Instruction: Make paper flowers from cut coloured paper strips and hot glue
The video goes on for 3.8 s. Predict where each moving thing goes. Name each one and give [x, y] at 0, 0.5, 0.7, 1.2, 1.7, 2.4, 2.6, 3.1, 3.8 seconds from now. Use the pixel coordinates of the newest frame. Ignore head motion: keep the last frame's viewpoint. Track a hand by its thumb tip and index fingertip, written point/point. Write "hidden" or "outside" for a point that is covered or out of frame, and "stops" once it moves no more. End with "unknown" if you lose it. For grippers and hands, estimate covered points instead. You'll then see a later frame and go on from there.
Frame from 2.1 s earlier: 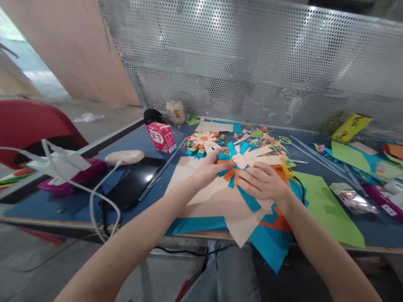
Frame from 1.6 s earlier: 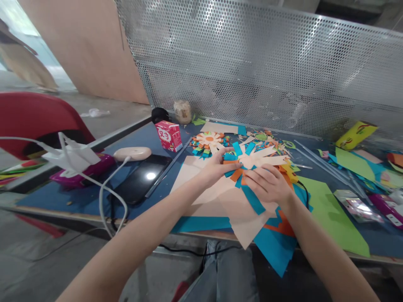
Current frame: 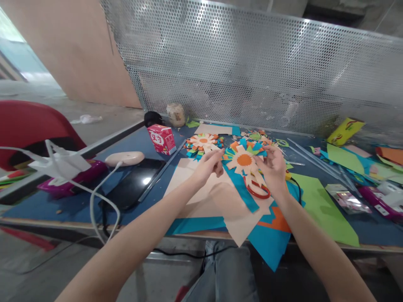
peach, teal and orange paper flower: [244, 160] [235, 165] [217, 144] [226, 183] stops
yellow hot glue gun: [286, 174] [286, 174] [282, 171] [274, 165] [270, 162] [270, 146] [264, 144] stops
orange paper strip: hidden hidden hidden hidden [228, 163] [226, 159] [225, 156] stops
left hand: [225, 147]/[225, 157] [233, 159]/[229, 158] [215, 144]/[212, 143] [228, 173]/[228, 163] [230, 169]/[232, 155] [225, 164]/[230, 157] [224, 155]/[223, 151] [224, 154]/[225, 150] [218, 152]/[220, 149]
right hand: [254, 156]/[261, 150] [250, 157]/[254, 153] [257, 153]/[257, 152] [261, 162]/[263, 157] [266, 164]/[282, 162] [266, 154]/[278, 148] [259, 154]/[271, 146] [257, 155]/[267, 146] [262, 155]/[268, 147]

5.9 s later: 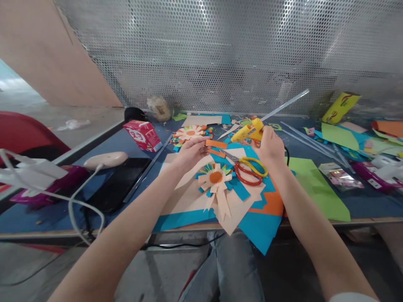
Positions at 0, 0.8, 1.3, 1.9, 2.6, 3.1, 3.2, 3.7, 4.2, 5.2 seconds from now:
peach, teal and orange paper flower: [215, 177] [215, 177] [215, 177] [213, 184] [212, 183] [210, 178] [210, 177] [202, 145] [226, 155] [222, 155]
yellow hot glue gun: [250, 131] [275, 148] stops
orange paper strip: [216, 144] [231, 161] [242, 149] [241, 146] [240, 148] [250, 138] [249, 139] [264, 125] [252, 152] [243, 156]
left hand: [208, 143]/[210, 139] [226, 155]/[229, 152] [222, 168]/[217, 160] [218, 177]/[218, 164] [219, 176]/[221, 165] [215, 166]/[217, 157] [214, 170]/[219, 156] [210, 150]/[209, 144] [217, 167]/[223, 170] [214, 165]/[220, 163]
right hand: [254, 142]/[259, 132] [231, 157]/[232, 158] [240, 147]/[243, 148] [241, 145]/[245, 145] [240, 146]/[245, 147] [248, 137]/[254, 139] [247, 137]/[254, 140] [258, 131]/[264, 126] [243, 153]/[245, 153] [238, 157]/[237, 157]

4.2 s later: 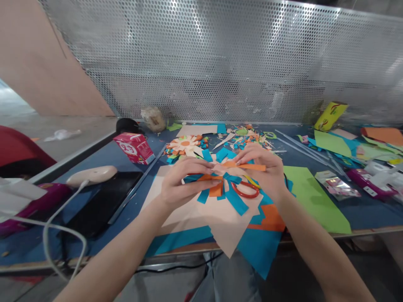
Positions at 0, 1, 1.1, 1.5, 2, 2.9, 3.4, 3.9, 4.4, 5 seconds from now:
peach, teal and orange paper flower: [220, 170] [216, 170] [217, 170] [218, 170] [215, 165] [214, 162] [217, 168] stops
orange paper strip: [247, 166] [238, 170] [241, 171] [241, 176] [232, 161] [233, 152] [238, 176] stops
left hand: [211, 182]/[217, 186] [209, 181]/[215, 179] [208, 181]/[214, 178] [210, 180]/[215, 177] [211, 169]/[211, 165] [213, 168]/[211, 162] [208, 175]/[216, 176] [212, 177]/[217, 174] stops
right hand: [238, 167]/[240, 167] [233, 171]/[232, 172] [232, 175]/[232, 168] [227, 181]/[227, 165] [227, 173]/[228, 153] [230, 164]/[233, 151] [231, 171]/[225, 170] stops

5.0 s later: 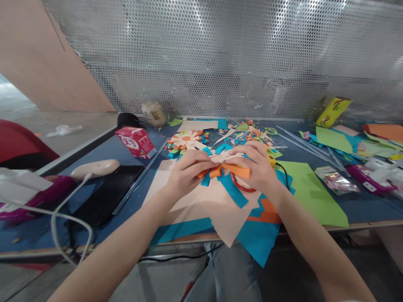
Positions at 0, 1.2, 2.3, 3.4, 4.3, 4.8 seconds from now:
peach, teal and orange paper flower: [220, 162] [220, 169] [220, 161] [214, 158] [207, 149] [207, 150]
yellow hot glue gun: [272, 159] [272, 159] [272, 159] [260, 150] [251, 131] [245, 133]
orange paper strip: [237, 170] [235, 148] [236, 170] [235, 164] [229, 156] [228, 157]
left hand: [212, 169]/[219, 166] [224, 171]/[216, 162] [210, 166]/[216, 165] [207, 162]/[213, 161] [198, 157]/[198, 166] [198, 157]/[196, 166]
right hand: [232, 164]/[226, 163] [231, 158]/[231, 159] [231, 166]/[225, 164] [257, 152]/[271, 151] [253, 146]/[262, 129] [253, 148]/[258, 130]

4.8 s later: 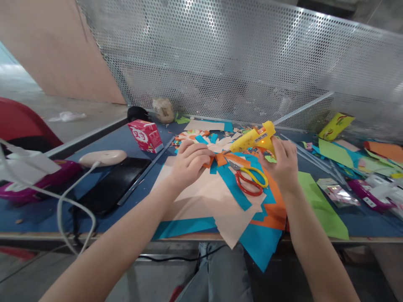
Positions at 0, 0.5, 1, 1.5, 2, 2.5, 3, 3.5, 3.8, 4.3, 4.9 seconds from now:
peach, teal and orange paper flower: [218, 150] [218, 150] [218, 150] [216, 149] [212, 149] [223, 159] [224, 158] [226, 158] [227, 159] [226, 159] [227, 162]
yellow hot glue gun: [256, 138] [256, 137] [256, 138] [264, 137] [282, 165] stops
orange paper strip: [237, 159] [237, 159] [237, 160] [234, 152] [232, 142] [239, 151] [231, 150] [235, 162] [235, 164] [235, 164] [237, 161]
left hand: [209, 156]/[206, 165] [208, 156]/[207, 165] [207, 155]/[208, 164] [207, 155]/[207, 164] [216, 155]/[204, 153] [216, 161]/[211, 162] [214, 162]/[212, 170] [215, 163]/[214, 171] [216, 165]/[213, 172] [215, 165]/[215, 172] [220, 163]/[213, 166]
right hand: [261, 153]/[268, 136] [261, 153]/[266, 136] [261, 153]/[265, 137] [264, 149]/[269, 143] [261, 149]/[262, 141] [241, 162]/[241, 141] [238, 169]/[237, 155] [240, 170]/[235, 154] [241, 169]/[233, 157] [242, 170]/[230, 160] [239, 169]/[235, 148]

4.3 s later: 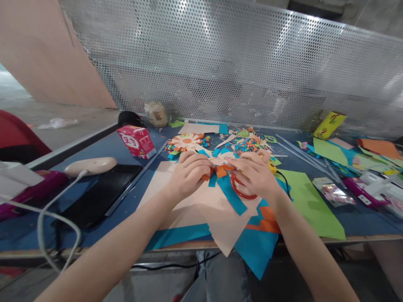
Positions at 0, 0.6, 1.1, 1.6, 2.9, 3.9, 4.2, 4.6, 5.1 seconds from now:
peach, teal and orange paper flower: [219, 163] [219, 166] [220, 169] [218, 172] [226, 180] [217, 178] [217, 178] [223, 163] [222, 162]
left hand: [208, 169]/[208, 176] [213, 167]/[205, 170] [219, 167]/[212, 164] [217, 168]/[215, 153] [212, 195]/[223, 199] [216, 170]/[215, 147] [215, 168]/[216, 145] [221, 165]/[218, 161] [211, 167]/[217, 164]
right hand: [235, 173]/[223, 163] [233, 172]/[227, 152] [228, 169]/[229, 163] [227, 172]/[230, 164] [236, 181]/[232, 178] [225, 177]/[226, 170] [225, 176]/[227, 170] [231, 163]/[242, 167] [238, 169]/[237, 154]

